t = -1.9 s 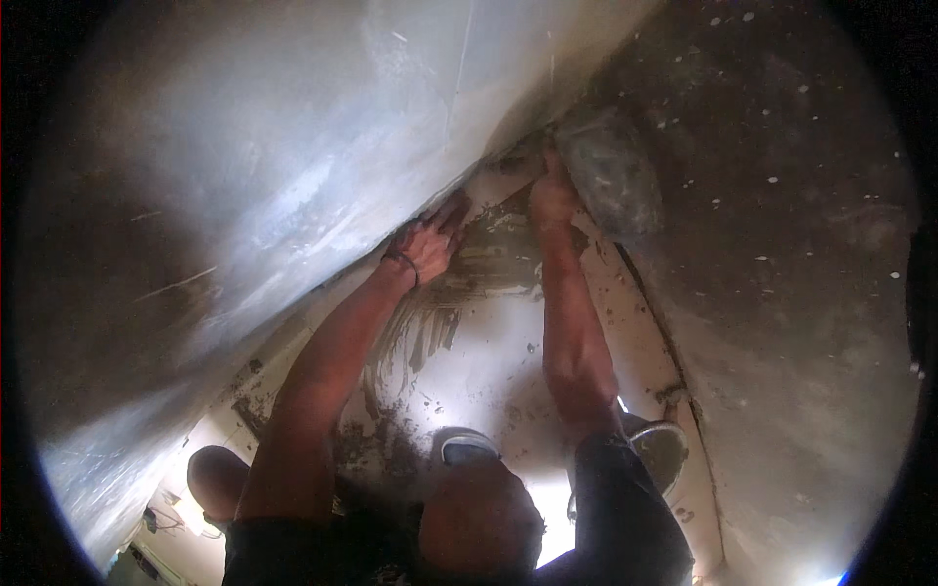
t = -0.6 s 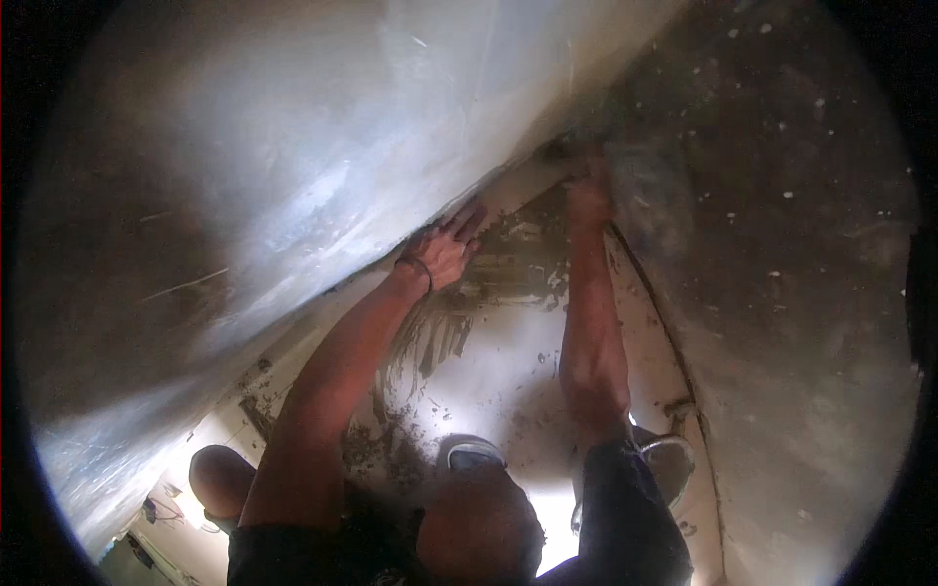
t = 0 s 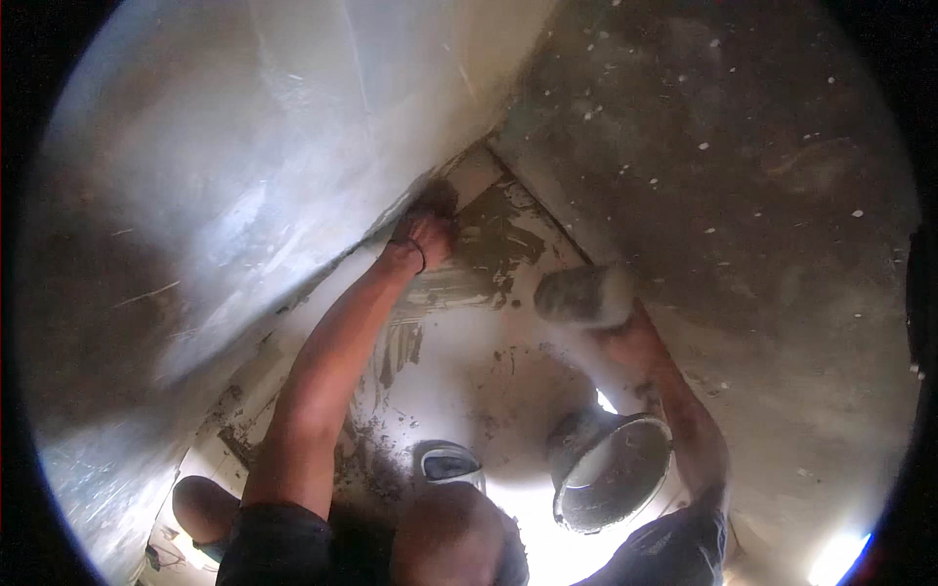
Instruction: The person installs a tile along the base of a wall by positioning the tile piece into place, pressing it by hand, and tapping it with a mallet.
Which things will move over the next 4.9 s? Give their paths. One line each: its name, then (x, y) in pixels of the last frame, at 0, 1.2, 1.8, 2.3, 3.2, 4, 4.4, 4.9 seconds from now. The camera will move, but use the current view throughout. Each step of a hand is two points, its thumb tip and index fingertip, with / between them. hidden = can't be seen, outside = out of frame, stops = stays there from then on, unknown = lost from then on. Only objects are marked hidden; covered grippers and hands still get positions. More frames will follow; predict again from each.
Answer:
rubber mallet with wooden handle: (589, 305) (614, 276) (441, 258) (479, 255) (525, 329) stops
long narrow white tile strip: (410, 220) (394, 237) (373, 268) (380, 252) (396, 243) (395, 244) stops
left hand: (452, 230)/(452, 202) (356, 312)/(337, 282) (358, 314)/(345, 282) (340, 318)/(321, 292) (316, 334)/(294, 310) (318, 337)/(294, 313) (326, 335)/(304, 310) (402, 306)/(388, 273)
right hand: (587, 322)/(583, 298) (544, 284)/(543, 267) (388, 258)/(393, 245) (437, 282)/(444, 296) (522, 280)/(534, 267) (482, 208)/(491, 200) (487, 206)/(501, 207) (494, 220)/(505, 214)

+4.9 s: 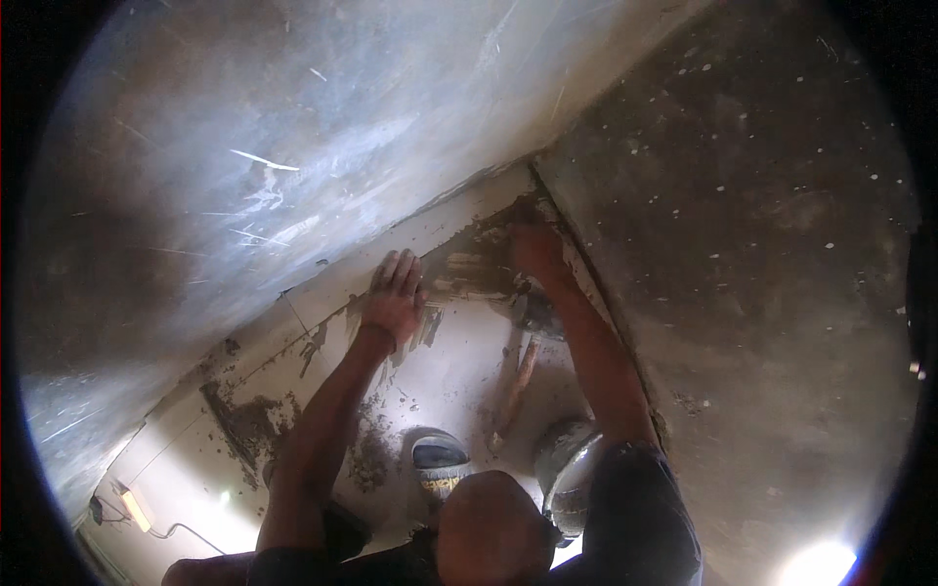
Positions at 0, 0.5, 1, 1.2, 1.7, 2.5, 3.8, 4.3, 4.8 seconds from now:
right hand: (515, 231)/(524, 228) (513, 220)/(524, 219) (510, 227)/(518, 224) (517, 220)/(524, 220) (530, 207)/(541, 210) (527, 218)/(533, 211) (545, 196)/(543, 191) (529, 196)/(534, 175) (529, 194)/(545, 177)

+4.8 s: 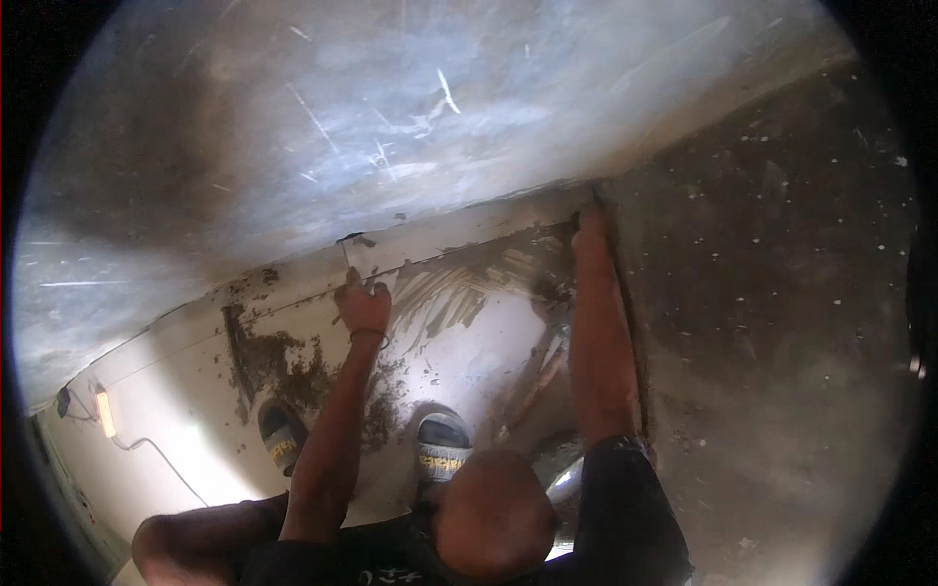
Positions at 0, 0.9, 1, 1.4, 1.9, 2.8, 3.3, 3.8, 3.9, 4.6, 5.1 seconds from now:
left hand: (379, 284)/(354, 267) (371, 265)/(354, 240) (369, 268)/(353, 241) (391, 264)/(377, 239) (383, 262)/(369, 235) (351, 269)/(340, 254) (375, 263)/(352, 245) (369, 235)/(345, 246) (364, 233)/(346, 244) (360, 245)/(345, 242) (366, 234)/(345, 242)
right hand: (580, 219)/(598, 208) (602, 199)/(595, 190) (605, 211)/(598, 202) (581, 225)/(584, 218) (573, 237)/(584, 226) (581, 234)/(587, 227) (591, 226)/(596, 215) (588, 224)/(588, 208) (588, 224)/(590, 207) (539, 263)/(537, 247) (487, 238)/(486, 233)

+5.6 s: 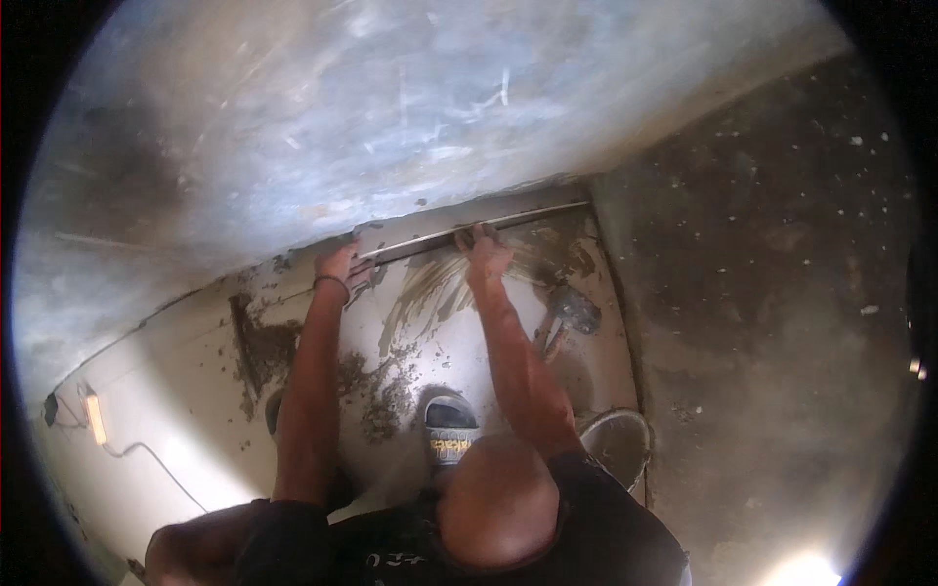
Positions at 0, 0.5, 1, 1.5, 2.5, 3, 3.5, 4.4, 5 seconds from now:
left hand: (360, 234)/(361, 242) (389, 250)/(380, 255) (385, 259)/(378, 254) (363, 246)/(352, 254) (379, 236)/(365, 237) (383, 243)/(367, 242) (369, 251)/(358, 251) (342, 240)/(341, 238) (357, 276)/(355, 268)
right hand: (484, 225)/(486, 223) (315, 345)/(286, 328) (312, 356)/(293, 346) (443, 293)/(437, 280) (305, 331)/(279, 311) (286, 366)/(270, 360) (311, 382)/(300, 371) (552, 246)/(560, 231) (546, 233)/(560, 206)

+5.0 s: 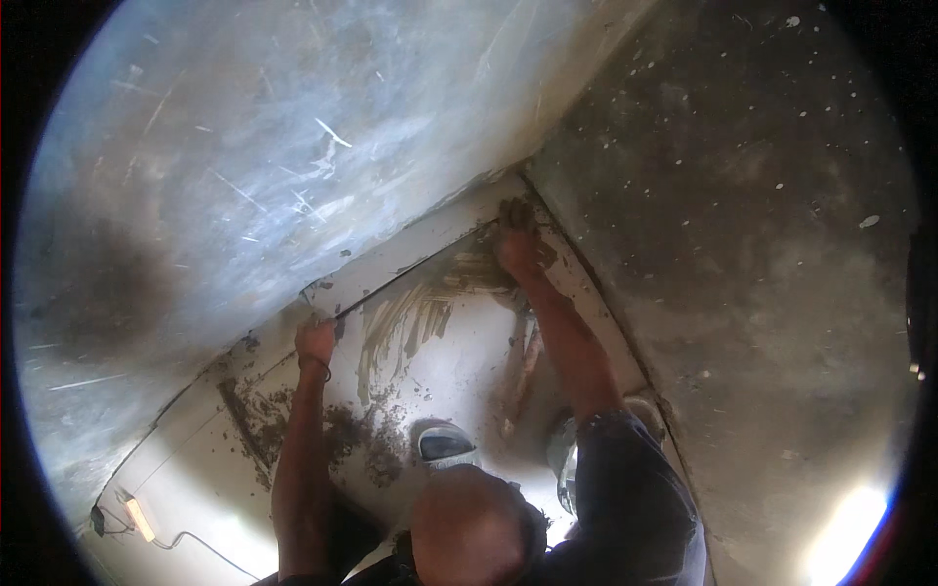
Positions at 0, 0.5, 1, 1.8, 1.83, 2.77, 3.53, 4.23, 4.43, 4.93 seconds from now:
left hand: (330, 330)/(326, 323) (328, 330)/(323, 324) (303, 322)/(308, 318) (318, 318)/(318, 326) (319, 318)/(318, 326) (339, 308)/(328, 289) (388, 293)/(391, 263) (386, 289)/(389, 260) (387, 287)/(390, 258) (377, 305)/(380, 275)
right hand: (500, 233)/(506, 202) (504, 231)/(504, 217) (511, 224)/(517, 222) (512, 235)/(510, 217) (511, 233)/(510, 214) (448, 231)/(469, 227) (442, 239)/(450, 233) (485, 216)/(497, 205) (482, 212)/(498, 201) (529, 340)/(533, 336)

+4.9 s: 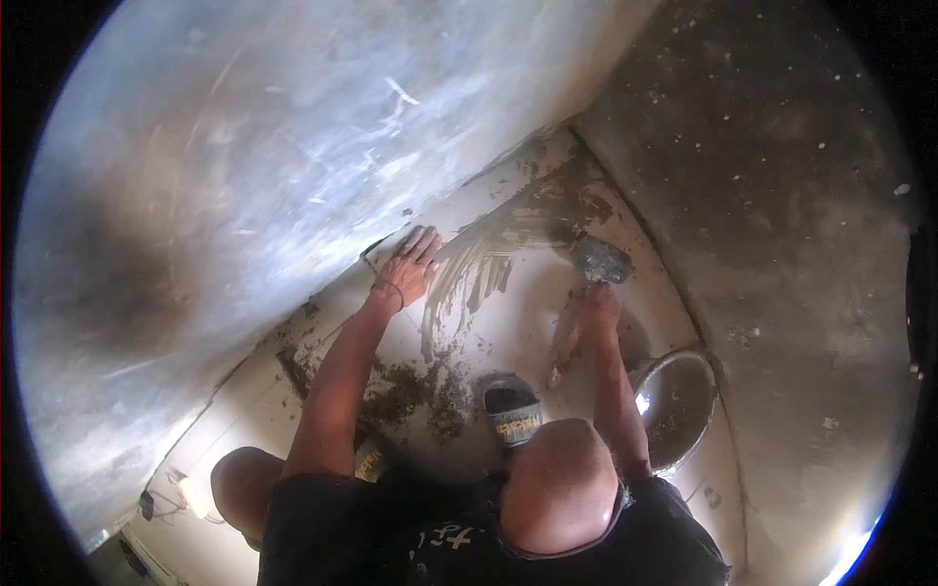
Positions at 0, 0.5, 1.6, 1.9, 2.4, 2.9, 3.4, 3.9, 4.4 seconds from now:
rubber mallet with wooden handle: (596, 271) (555, 178) (473, 231) (463, 218) (583, 256) (604, 252) (668, 233) (654, 252) (652, 275)
long narrow white tile strip: (469, 204) (470, 205) (444, 228) (441, 234) (471, 200) stops
left hand: (436, 264)/(437, 234) (411, 268)/(401, 239) (417, 272)/(404, 246) (417, 275)/(404, 246) (438, 274)/(435, 243) (482, 232)/(484, 208) (527, 201)/(531, 176) (585, 189)/(580, 175) (511, 244)/(490, 219)
right hand: (586, 295)/(589, 290) (539, 171)/(533, 167) (462, 208)/(463, 197) (459, 212)/(459, 199) (584, 247)/(587, 256) (572, 271)/(578, 273) (608, 259)/(611, 278) (597, 274)/(598, 287) (609, 273)/(612, 275)

